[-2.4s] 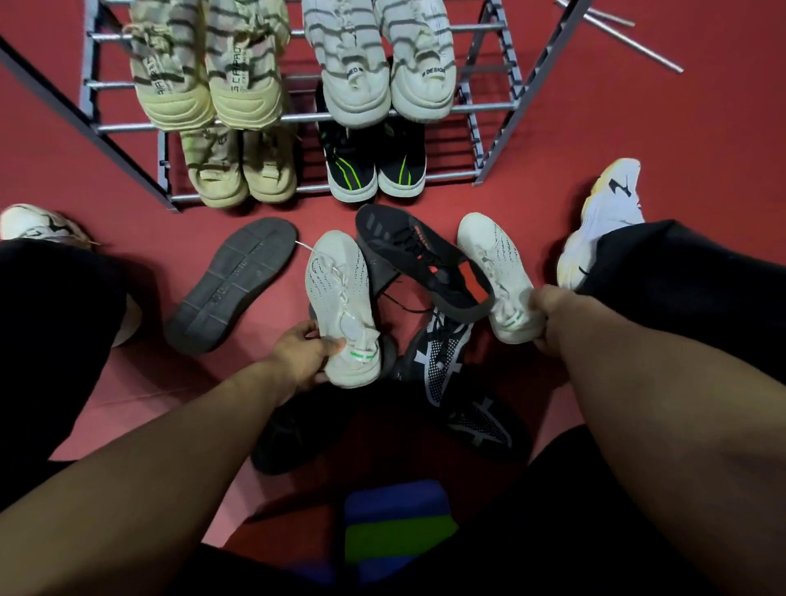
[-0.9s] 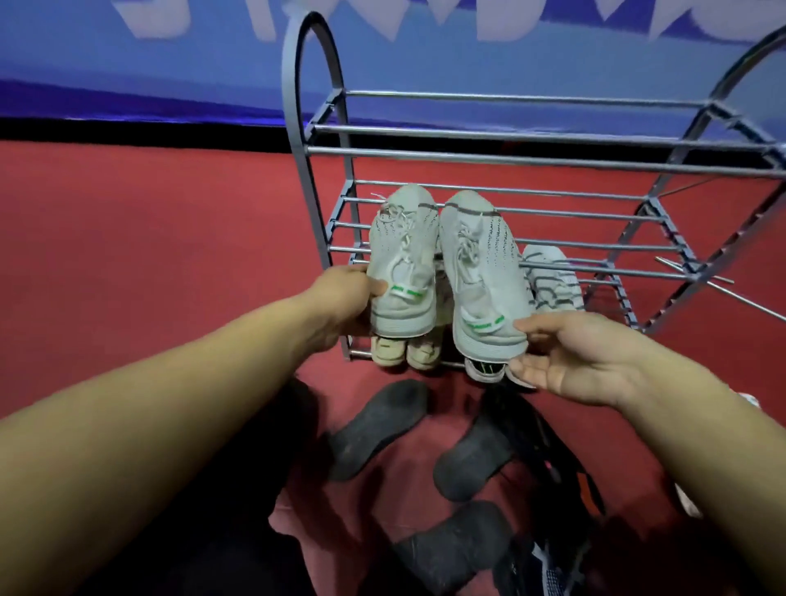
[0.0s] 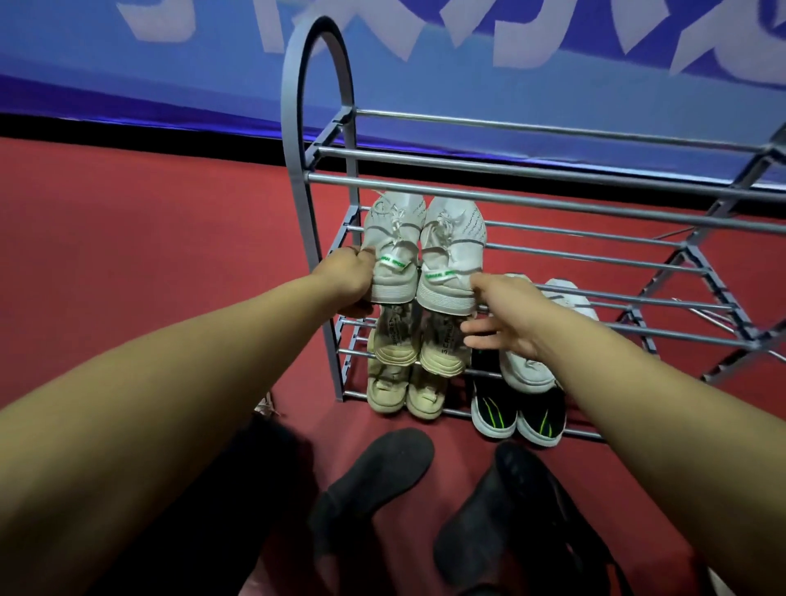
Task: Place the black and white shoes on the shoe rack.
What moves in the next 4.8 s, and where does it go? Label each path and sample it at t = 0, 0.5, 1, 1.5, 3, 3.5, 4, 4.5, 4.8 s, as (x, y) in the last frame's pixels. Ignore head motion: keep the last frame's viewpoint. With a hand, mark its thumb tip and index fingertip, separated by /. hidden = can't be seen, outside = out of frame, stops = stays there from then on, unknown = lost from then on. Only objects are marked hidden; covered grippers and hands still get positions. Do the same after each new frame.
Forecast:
black and white patterned sneaker: outside outside outside outside (472, 489) (450, 521) (442, 512) (445, 492) (462, 478)
black and white patterned sneaker: outside outside outside outside outside (503, 561) (492, 549) (512, 528) (568, 531)
left hand: (370, 248)/(372, 275) (522, 421)/(507, 401) outside outside (437, 500)/(435, 495) (431, 545)/(432, 565) (414, 510)/(415, 537) (441, 479)/(435, 505) (453, 476)/(445, 494)
right hand: (467, 278)/(461, 286) (568, 474)/(566, 481) outside outside outside/(587, 557) outside outside/(482, 590) (497, 523)/(506, 545) (584, 512)/(592, 538)

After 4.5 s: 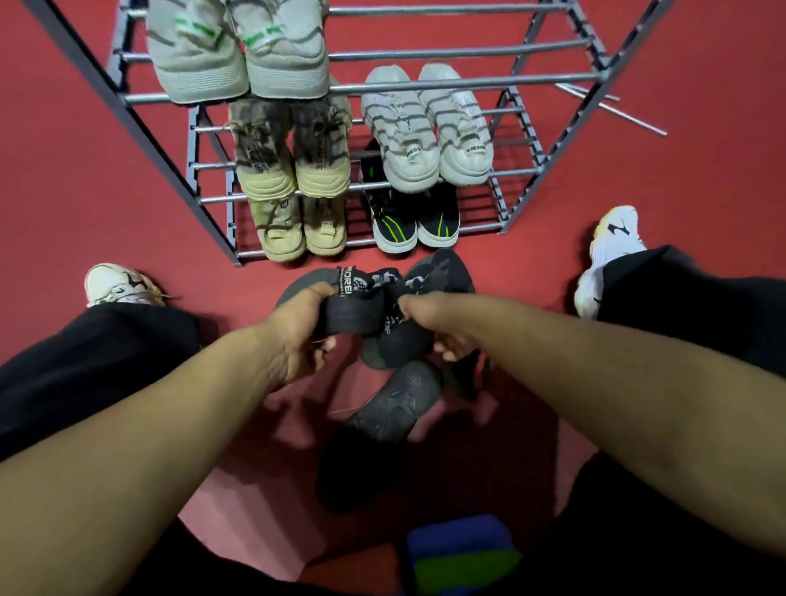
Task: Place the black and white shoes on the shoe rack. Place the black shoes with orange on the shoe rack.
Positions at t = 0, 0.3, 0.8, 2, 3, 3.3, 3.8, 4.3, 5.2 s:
black and white patterned sneaker: (352, 304) (364, 283) (396, 194) (453, 8) (414, 15) (414, 57) stops
black and white patterned sneaker: (411, 307) (451, 286) (497, 215) (521, 38) (478, 27) (483, 40) stops
black shoe with small orange marks: (301, 290) (301, 290) (301, 290) (301, 290) (301, 290) (301, 290) (301, 290) (304, 309) (300, 318)
black shoe with small orange marks: (393, 328) (393, 328) (393, 328) (393, 328) (393, 328) (393, 328) (393, 328) (407, 310) (381, 330)
left hand: (340, 288)/(339, 311) (347, 279)/(343, 296) (373, 242)/(377, 251) (438, 49)/(440, 64) (386, 54)/(384, 76) (387, 186)/(393, 181) (311, 356)/(313, 353) (264, 365)/(261, 356) (297, 386)/(285, 366)
right hand: (401, 309)/(411, 323) (466, 270)/(472, 286) (520, 234)/(509, 247) (552, 65)/(540, 69) (531, 24)/(514, 49) (555, 40)/(533, 22) (389, 314)/(388, 315) (373, 365)/(353, 331) (393, 390)/(406, 371)

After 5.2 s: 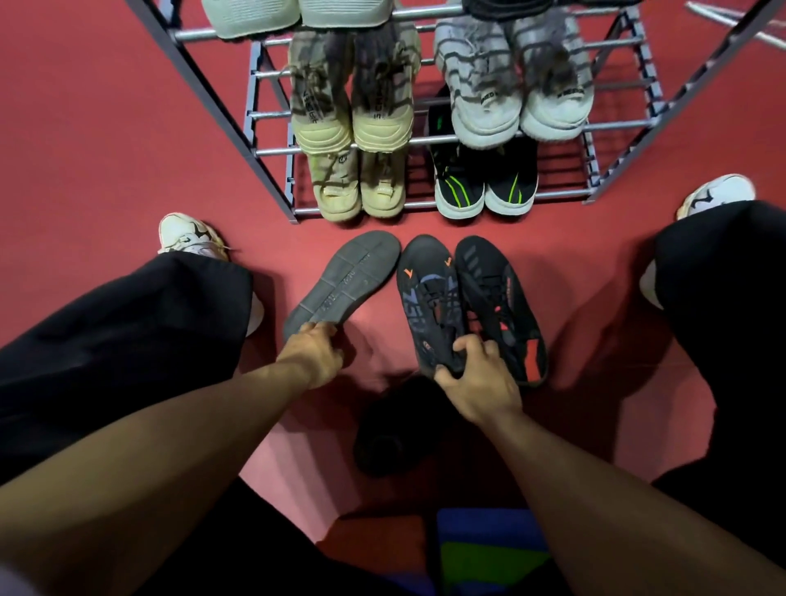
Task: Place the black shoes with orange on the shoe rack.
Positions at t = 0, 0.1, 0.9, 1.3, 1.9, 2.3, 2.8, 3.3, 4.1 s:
black shoe with small orange marks: (345, 284) (347, 283) (362, 295) (386, 298) (380, 297) (368, 304) (478, 285) (520, 310) hidden
black shoe with small orange marks: (432, 302) (433, 303) (433, 300) (437, 303) (431, 294) (431, 294) (429, 306) (446, 300) (355, 191)
left hand: (341, 351)/(331, 329) (331, 343)/(323, 320) (351, 344)/(334, 353) (374, 398)/(366, 378) (355, 356)/(360, 361) (328, 352)/(327, 353) (417, 340)/(417, 350) (447, 327)/(437, 346) (290, 277)/(328, 318)
right hand: (439, 369)/(456, 349) (440, 354)/(456, 345) (441, 344)/(467, 330) (440, 346)/(466, 333) (407, 339)/(414, 334) (341, 345)/(372, 353) (499, 341)/(496, 335) (525, 322)/(525, 326) outside

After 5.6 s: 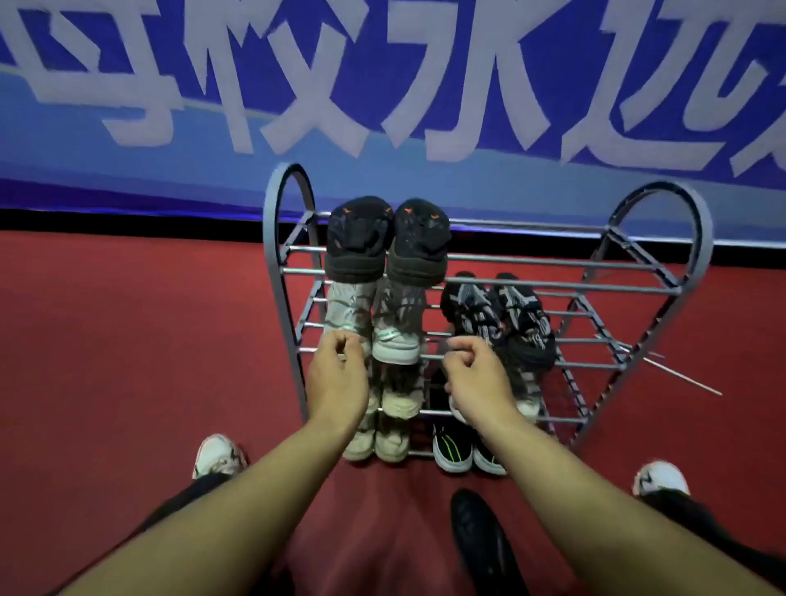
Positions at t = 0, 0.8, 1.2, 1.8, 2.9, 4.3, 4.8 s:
black shoe with red-orange heel stripe: (485, 543) (488, 560) (487, 561) (488, 560) (412, 559) (633, 376) (613, 226)
black shoe with red-orange heel stripe: hidden outside (410, 568) (398, 560) (377, 584) (683, 518) (584, 185)
left hand: (351, 336)/(360, 345) outside outside/(388, 581) outside/(384, 522) outside (478, 406)/(465, 407) (517, 211)/(516, 228)
right hand: (450, 355)/(442, 347) outside outside outside outside/(444, 571) (709, 446)/(686, 430) (655, 251)/(653, 251)

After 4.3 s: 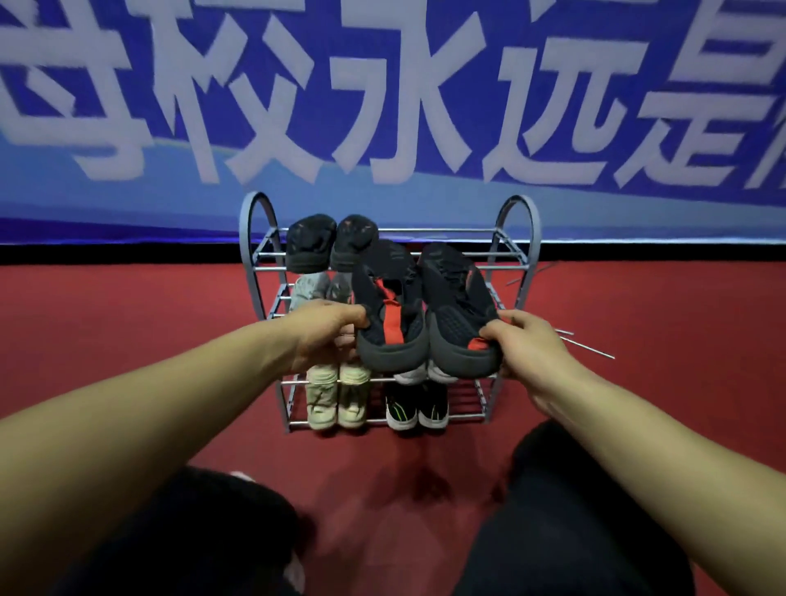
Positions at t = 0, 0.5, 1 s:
black shoe with red-orange heel stripe: (459, 310) (471, 228) (456, 238)
black shoe with red-orange heel stripe: (389, 306) (423, 224) (415, 236)
left hand: (368, 323)/(355, 317) (408, 225)/(409, 236) (399, 243)/(401, 254)
right hand: (480, 332)/(472, 327) (491, 246)/(486, 245) (475, 250)/(466, 253)

